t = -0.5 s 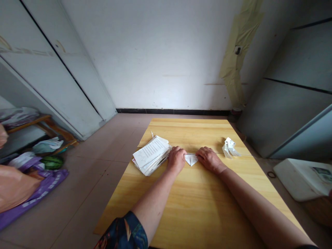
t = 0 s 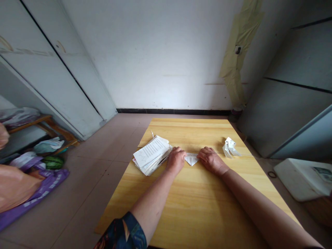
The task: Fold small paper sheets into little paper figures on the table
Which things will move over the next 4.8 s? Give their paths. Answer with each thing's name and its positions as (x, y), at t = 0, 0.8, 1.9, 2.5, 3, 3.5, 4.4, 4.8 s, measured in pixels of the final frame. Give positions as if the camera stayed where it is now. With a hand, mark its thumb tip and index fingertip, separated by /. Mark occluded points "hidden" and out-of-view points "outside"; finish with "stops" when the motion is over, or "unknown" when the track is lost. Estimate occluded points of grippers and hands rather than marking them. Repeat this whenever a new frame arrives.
left hand: (182, 156)/(187, 158) (182, 159)/(186, 160) (180, 160)/(185, 161) (178, 159)/(181, 159) (177, 160)/(178, 159) (182, 161)/(187, 160) stops
right hand: (198, 157)/(199, 160) (200, 159)/(200, 162) (194, 160)/(191, 161) (191, 160)/(185, 158) (192, 159)/(182, 156) (196, 158)/(185, 157) (200, 158)/(194, 161) (205, 159)/(201, 162)

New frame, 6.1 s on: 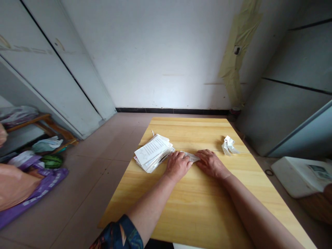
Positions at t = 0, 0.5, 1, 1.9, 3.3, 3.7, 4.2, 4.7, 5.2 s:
left hand: (191, 163)/(189, 161) (191, 165)/(188, 161) (189, 159)/(186, 160) (187, 157)/(188, 157) (183, 163)/(189, 164) (183, 163)/(188, 166) (183, 161)/(184, 165) (182, 161)/(182, 164) (182, 160)/(180, 163)
right hand: (198, 161)/(194, 155) (195, 162)/(192, 159) (195, 158)/(192, 155) (195, 156)/(195, 149) (195, 164)/(192, 163) (199, 165)/(198, 166) (199, 162)/(198, 164) (200, 161)/(201, 164) (200, 160)/(202, 164)

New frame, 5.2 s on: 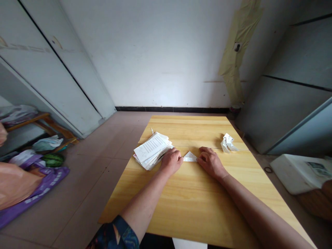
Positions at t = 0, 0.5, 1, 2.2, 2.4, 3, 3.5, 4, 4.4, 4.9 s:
left hand: (181, 157)/(179, 161) (181, 157)/(179, 160) (181, 158)/(183, 160) (182, 164)/(184, 167) (182, 164)/(184, 167) (182, 164)/(185, 166) (182, 164)/(183, 168) (182, 164)/(184, 165) (178, 164)/(181, 163) (185, 162)/(187, 158)
right hand: (199, 158)/(201, 161) (199, 158)/(201, 161) (201, 157)/(199, 159) (192, 166)/(186, 163) (190, 166)/(186, 163) (200, 165)/(198, 167) (190, 167)/(186, 162) (197, 164)/(197, 167) (200, 163)/(199, 166) (198, 161)/(196, 157)

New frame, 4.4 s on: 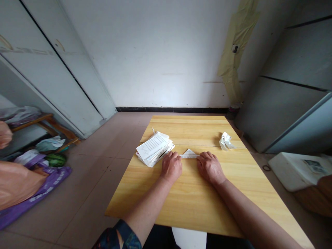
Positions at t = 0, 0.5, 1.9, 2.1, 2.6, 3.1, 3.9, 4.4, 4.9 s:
left hand: (178, 161)/(181, 161) (185, 160)/(187, 156) (184, 150)/(186, 152) (183, 150)/(186, 152) (181, 150)/(184, 150) (183, 152)/(184, 144) (185, 152)/(186, 148) stops
right hand: (199, 160)/(198, 163) (197, 158)/(196, 155) (189, 150)/(191, 147) (191, 151)/(191, 147) (193, 151)/(191, 149) (191, 151)/(189, 148) (193, 152)/(192, 151) (193, 149)/(194, 148) (190, 150)/(194, 149)

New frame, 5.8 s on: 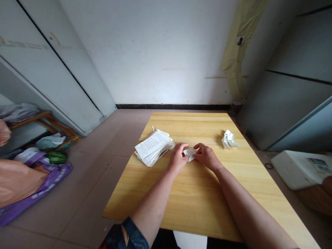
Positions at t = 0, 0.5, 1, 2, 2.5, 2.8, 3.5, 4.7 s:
left hand: (186, 157)/(189, 145) (185, 156)/(192, 155) (187, 167)/(194, 163) (182, 164)/(188, 156) (184, 166)/(188, 163) (185, 159)/(186, 160) (185, 158)/(186, 160) (184, 161)/(187, 162)

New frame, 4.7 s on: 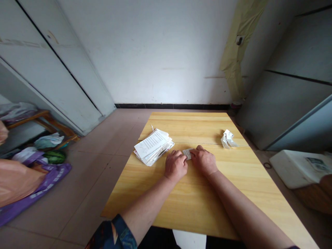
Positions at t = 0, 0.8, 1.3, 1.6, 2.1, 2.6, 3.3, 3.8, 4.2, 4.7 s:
right hand: (192, 153)/(191, 155) (191, 152)/(193, 151) (195, 150)/(191, 145) (192, 163)/(187, 154) (195, 160)/(191, 154) (192, 161)/(188, 157) (189, 161)/(186, 156) (192, 158)/(190, 157) (193, 156)/(192, 157) (194, 155)/(193, 157)

